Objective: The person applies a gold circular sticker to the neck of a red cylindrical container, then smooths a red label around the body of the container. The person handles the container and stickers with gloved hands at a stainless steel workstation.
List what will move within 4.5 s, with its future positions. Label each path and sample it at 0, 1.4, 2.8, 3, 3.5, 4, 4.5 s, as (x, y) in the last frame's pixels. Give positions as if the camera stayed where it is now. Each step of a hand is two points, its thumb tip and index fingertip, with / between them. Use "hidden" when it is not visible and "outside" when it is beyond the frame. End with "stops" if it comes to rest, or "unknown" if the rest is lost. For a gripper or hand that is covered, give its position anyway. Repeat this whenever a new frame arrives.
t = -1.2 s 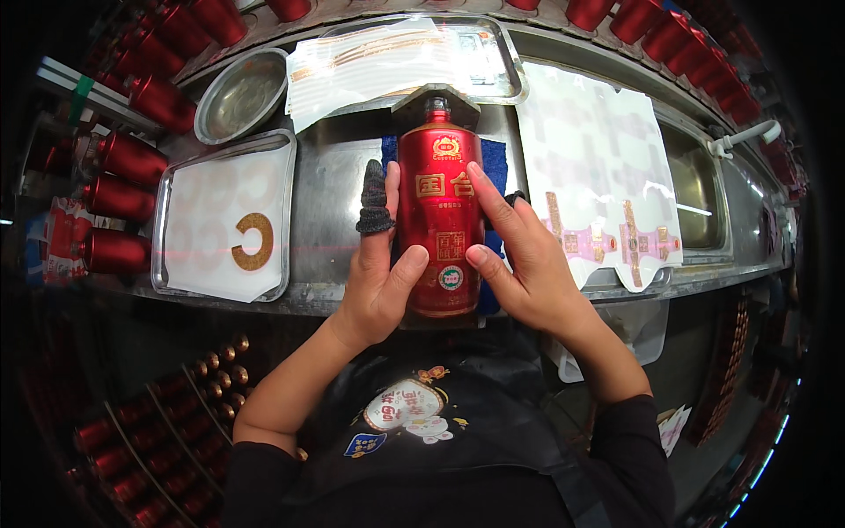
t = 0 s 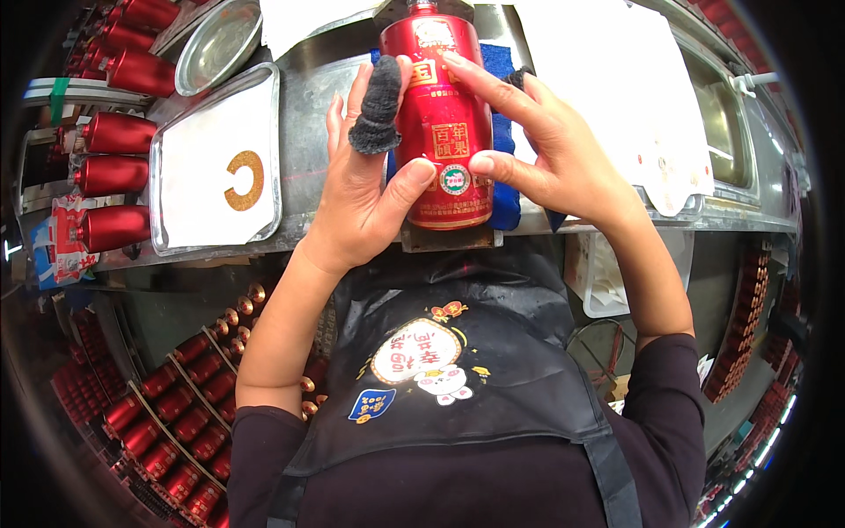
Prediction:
left hand: (434, 172)/(407, 76) (443, 193)/(409, 85) (442, 185)/(414, 83) (446, 190)/(417, 86) (432, 165)/(400, 71) (426, 181)/(384, 86) (431, 199)/(387, 92)
right hand: (471, 176)/(461, 70) (479, 203)/(466, 82) (481, 184)/(465, 76) (480, 194)/(465, 72) (478, 202)/(464, 69) (494, 179)/(469, 71) (494, 202)/(470, 71)

